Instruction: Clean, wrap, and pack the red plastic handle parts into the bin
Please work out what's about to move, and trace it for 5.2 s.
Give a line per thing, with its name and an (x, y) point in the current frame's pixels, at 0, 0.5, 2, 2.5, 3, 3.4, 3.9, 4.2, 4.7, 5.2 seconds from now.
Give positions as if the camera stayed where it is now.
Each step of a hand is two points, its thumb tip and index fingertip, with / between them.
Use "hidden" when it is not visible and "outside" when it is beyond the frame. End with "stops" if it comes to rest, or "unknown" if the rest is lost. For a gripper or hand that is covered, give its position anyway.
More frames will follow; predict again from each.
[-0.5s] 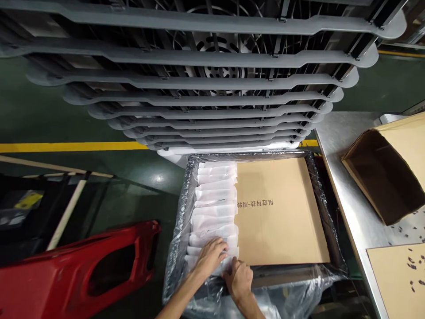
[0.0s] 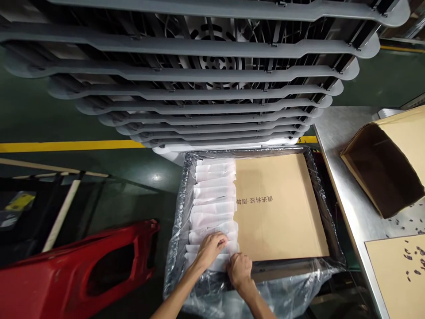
red plastic handle part with black grip: (214, 261) (216, 259) (210, 260) (210, 260) (210, 260) (211, 261) (211, 269) (224, 282) (274, 257) (276, 254)
white foam sleeve: (212, 261) (214, 259) (209, 259) (209, 259) (209, 259) (210, 261) (209, 268) (221, 281) (272, 255) (274, 252)
foam-wrapped handle part: (212, 249) (212, 249) (212, 249) (212, 249) (212, 249) (212, 249) (212, 249) (214, 250) (213, 251) (212, 258)
left hand: (230, 236)/(227, 241) (210, 273)/(201, 253) unknown
right hand: (226, 264)/(230, 264) (235, 253)/(237, 251) unknown

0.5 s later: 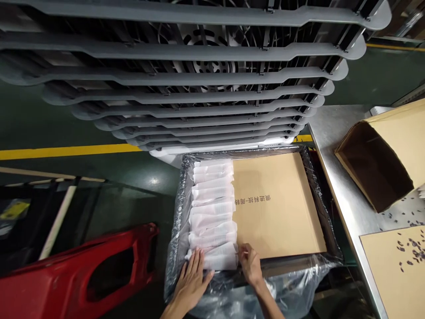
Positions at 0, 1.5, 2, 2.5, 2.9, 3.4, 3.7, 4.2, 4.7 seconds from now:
red plastic handle part with black grip: (216, 259) (210, 259) (210, 259) (210, 259) (211, 261) (211, 268) (225, 280) (272, 254) (274, 251)
white foam sleeve: (214, 259) (209, 259) (209, 259) (209, 259) (210, 261) (209, 268) (222, 280) (270, 253) (272, 250)
foam-wrapped handle part: (214, 244) (214, 244) (214, 244) (214, 244) (214, 244) (214, 244) (214, 250) (214, 251) (213, 258)

